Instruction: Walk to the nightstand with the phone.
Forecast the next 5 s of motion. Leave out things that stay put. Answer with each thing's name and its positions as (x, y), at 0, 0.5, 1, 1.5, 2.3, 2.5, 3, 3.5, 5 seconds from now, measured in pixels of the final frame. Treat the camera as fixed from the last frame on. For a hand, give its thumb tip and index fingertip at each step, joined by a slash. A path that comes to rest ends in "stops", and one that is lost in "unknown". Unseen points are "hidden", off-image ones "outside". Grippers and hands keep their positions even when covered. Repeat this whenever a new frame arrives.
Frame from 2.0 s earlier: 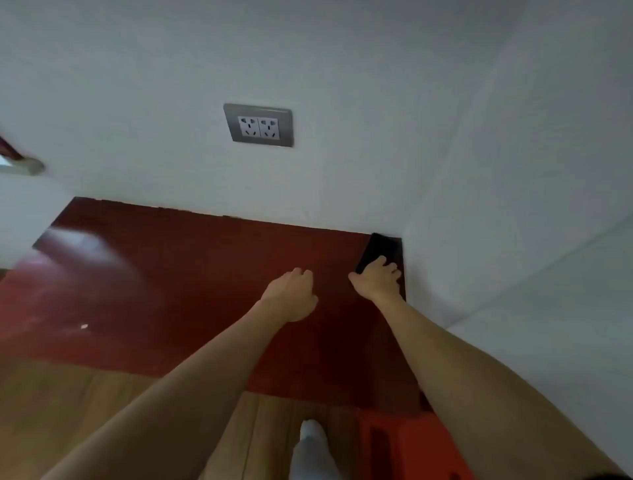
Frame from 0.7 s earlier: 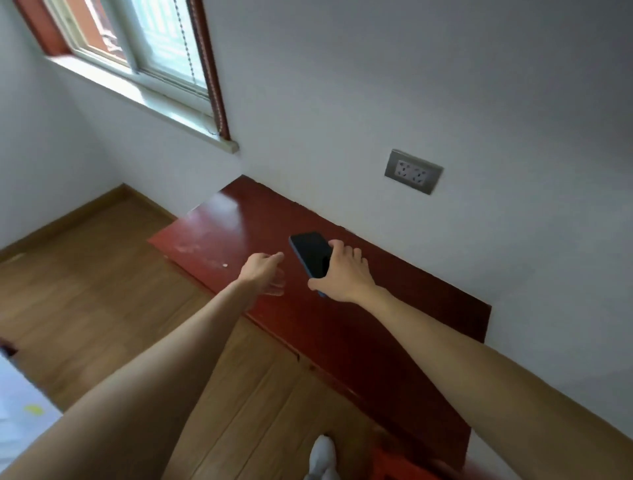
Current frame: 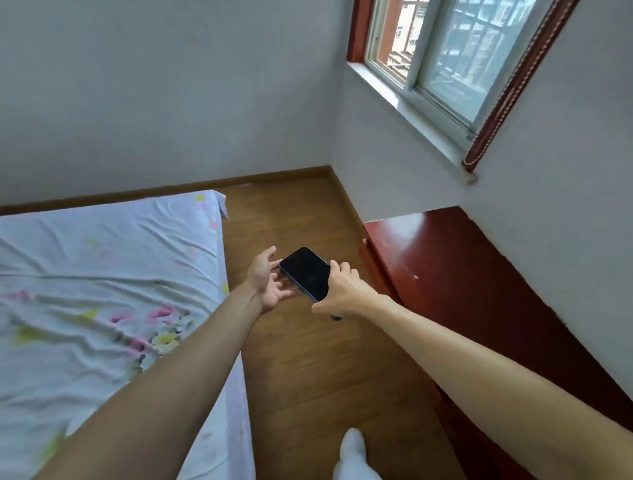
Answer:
black smartphone: (312, 278) (277, 216) (244, 166) (241, 111) (198, 59) (188, 53) (158, 49) (115, 53) outside
left hand: (278, 250)/(292, 263) (245, 197)/(255, 210) (216, 161)/(226, 171) (220, 107)/(227, 118) (179, 58)/(182, 66) (171, 51)/(174, 59) (142, 50)/(146, 53) (100, 53)/(104, 58) outside
right hand: (312, 307)/(332, 261) (281, 238)/(292, 213) (254, 184)/(257, 164) (249, 126)/(254, 112) (205, 71)/(207, 62) (196, 64)/(198, 57) (170, 59)/(167, 54) (130, 61)/(118, 58) outside

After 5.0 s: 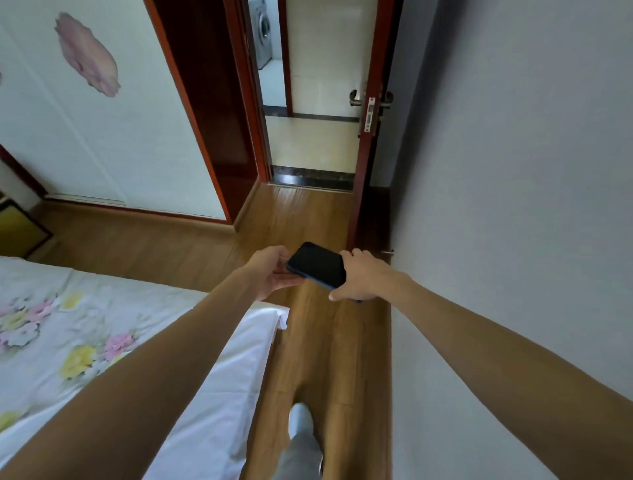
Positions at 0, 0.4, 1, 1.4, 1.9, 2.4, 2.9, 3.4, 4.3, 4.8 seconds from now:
black smartphone: (322, 267) (325, 192) (293, 136) (248, 133) (192, 121) (126, 114) (52, 124) (0, 122) outside outside
left hand: (293, 260)/(294, 258) (301, 180)/(305, 184) (273, 133)/(278, 135) (227, 133)/(232, 136) (173, 121)/(178, 122) (107, 112)/(114, 116) (21, 119)/(31, 122) outside outside outside
right hand: (327, 297)/(340, 255) (327, 211)/(339, 188) (302, 147)/(298, 134) (260, 141)/(253, 131) (206, 125)/(196, 117) (144, 116)/(123, 109) (71, 125)/(55, 120) (19, 123)/(3, 117) outside outside

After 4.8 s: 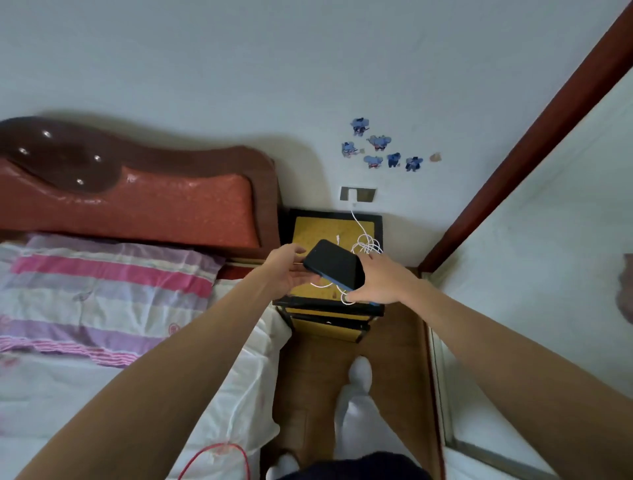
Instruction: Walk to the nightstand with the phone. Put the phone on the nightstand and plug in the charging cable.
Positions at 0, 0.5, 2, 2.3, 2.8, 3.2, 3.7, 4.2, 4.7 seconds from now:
black smartphone: (338, 267) (325, 227) (316, 234) (316, 234) (316, 234) (315, 234) (319, 240) stops
left hand: (306, 255)/(311, 261) (303, 217)/(306, 221) (303, 266)/(303, 272) (305, 261)/(306, 265) (301, 256)/(306, 258) (303, 249)/(307, 251) (303, 238)/(328, 239) (311, 235)/(325, 234) (311, 236)/(325, 235)
right hand: (345, 299)/(353, 261) (334, 246)/(339, 219) (337, 239)/(338, 250) (339, 233)/(344, 240) (328, 237)/(337, 245) (315, 251)/(331, 245) (317, 246)/(333, 246) (334, 245)/(328, 250) (330, 245)/(333, 250)

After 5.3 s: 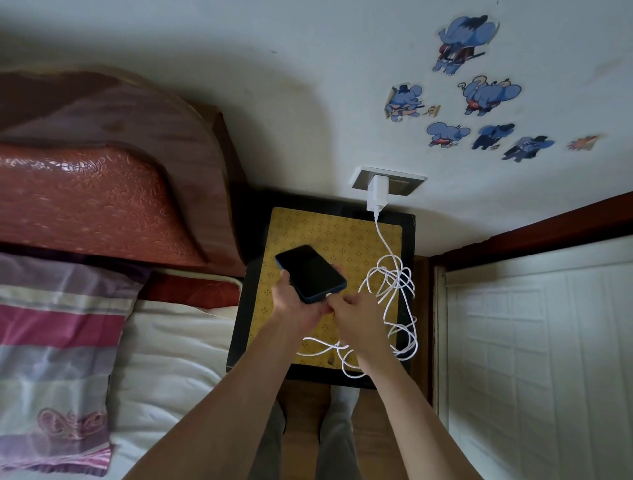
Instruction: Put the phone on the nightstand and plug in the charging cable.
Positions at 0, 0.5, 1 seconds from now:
right hand: (331, 299)/(339, 319) (333, 299)/(333, 316) (291, 281)/(320, 267)

